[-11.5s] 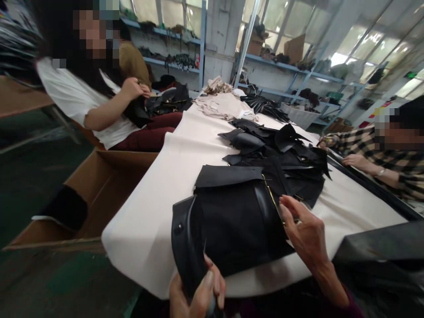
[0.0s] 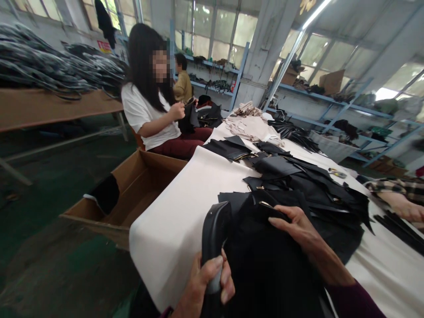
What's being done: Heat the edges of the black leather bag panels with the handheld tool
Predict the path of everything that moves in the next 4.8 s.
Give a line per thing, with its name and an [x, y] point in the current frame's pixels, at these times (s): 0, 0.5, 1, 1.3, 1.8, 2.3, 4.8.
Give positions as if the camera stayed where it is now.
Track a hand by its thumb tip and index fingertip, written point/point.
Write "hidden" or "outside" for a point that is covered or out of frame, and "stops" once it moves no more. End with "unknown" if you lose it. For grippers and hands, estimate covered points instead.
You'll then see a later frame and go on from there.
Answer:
black handheld tool with hose: [213, 247] [209, 259] [204, 272] [217, 257] [230, 246] [240, 238] [232, 229]
black leather zippered bag panel: [272, 261] [262, 201] [255, 187] [254, 189] [254, 186] [258, 187] [257, 198]
right hand: [270, 220]/[270, 223] [295, 180]/[290, 185] [281, 212]/[277, 200] [272, 213]/[274, 218] [264, 203]/[265, 215] [264, 208]/[262, 220] [281, 200]/[281, 205]

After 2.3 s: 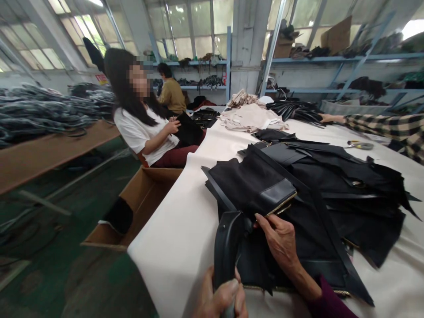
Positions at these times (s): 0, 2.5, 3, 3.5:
black handheld tool with hose: [227, 258] [207, 254] [193, 250] [171, 262]
black leather zippered bag panel: [250, 188] [253, 200] [265, 187] [282, 167]
left hand: [234, 277]/[235, 278] [220, 269]/[225, 271] [201, 265]/[210, 268] [183, 272]/[191, 277]
right hand: [257, 215]/[257, 228] [278, 199]/[279, 206] unknown

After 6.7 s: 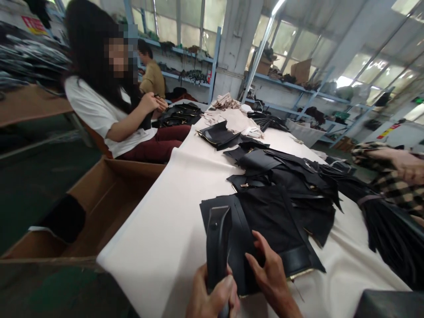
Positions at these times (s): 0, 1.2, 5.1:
black handheld tool with hose: [217, 252] [220, 239] [200, 284]
black leather zippered bag panel: [262, 234] [287, 242] [303, 286]
left hand: [233, 270]/[228, 271] [235, 245]/[234, 251] outside
right hand: [249, 251]/[251, 232] [277, 286]/[264, 265] [285, 208]/[288, 217]

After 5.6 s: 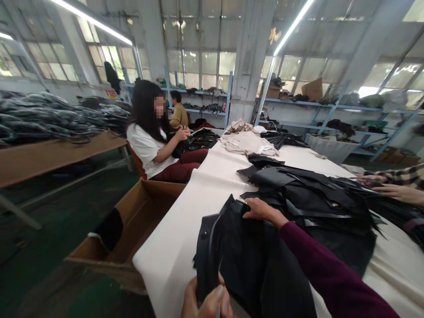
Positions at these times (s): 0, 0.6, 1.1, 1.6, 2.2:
black handheld tool with hose: [217, 266] [224, 259] [223, 271] [205, 277] [193, 275]
black leather zippered bag panel: [255, 265] [260, 271] [266, 284] [262, 258] [258, 236]
right hand: [246, 216]/[248, 210] [253, 231]/[253, 232] [260, 251]/[261, 250] unknown

